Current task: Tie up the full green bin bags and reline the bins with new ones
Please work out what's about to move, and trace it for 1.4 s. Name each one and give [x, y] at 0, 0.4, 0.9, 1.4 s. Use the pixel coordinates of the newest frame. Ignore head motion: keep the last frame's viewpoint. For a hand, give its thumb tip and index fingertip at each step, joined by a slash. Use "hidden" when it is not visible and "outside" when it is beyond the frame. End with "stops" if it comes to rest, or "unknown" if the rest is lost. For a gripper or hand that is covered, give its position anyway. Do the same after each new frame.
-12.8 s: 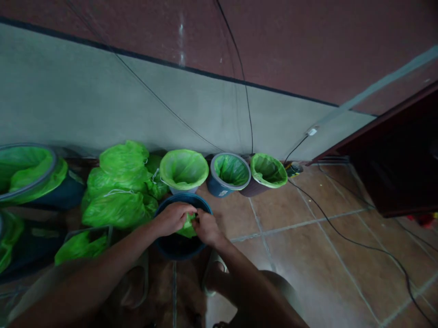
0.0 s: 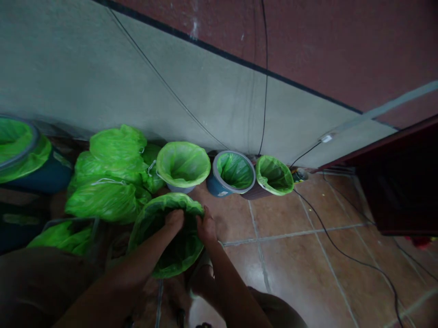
left hand: [184, 217]/[184, 221] [190, 201]/[192, 202] [180, 201]/[184, 197] [187, 201]/[191, 200]
right hand: [199, 217]/[204, 207] [205, 207]/[203, 206] [200, 216]/[198, 214] [195, 207]/[192, 203]

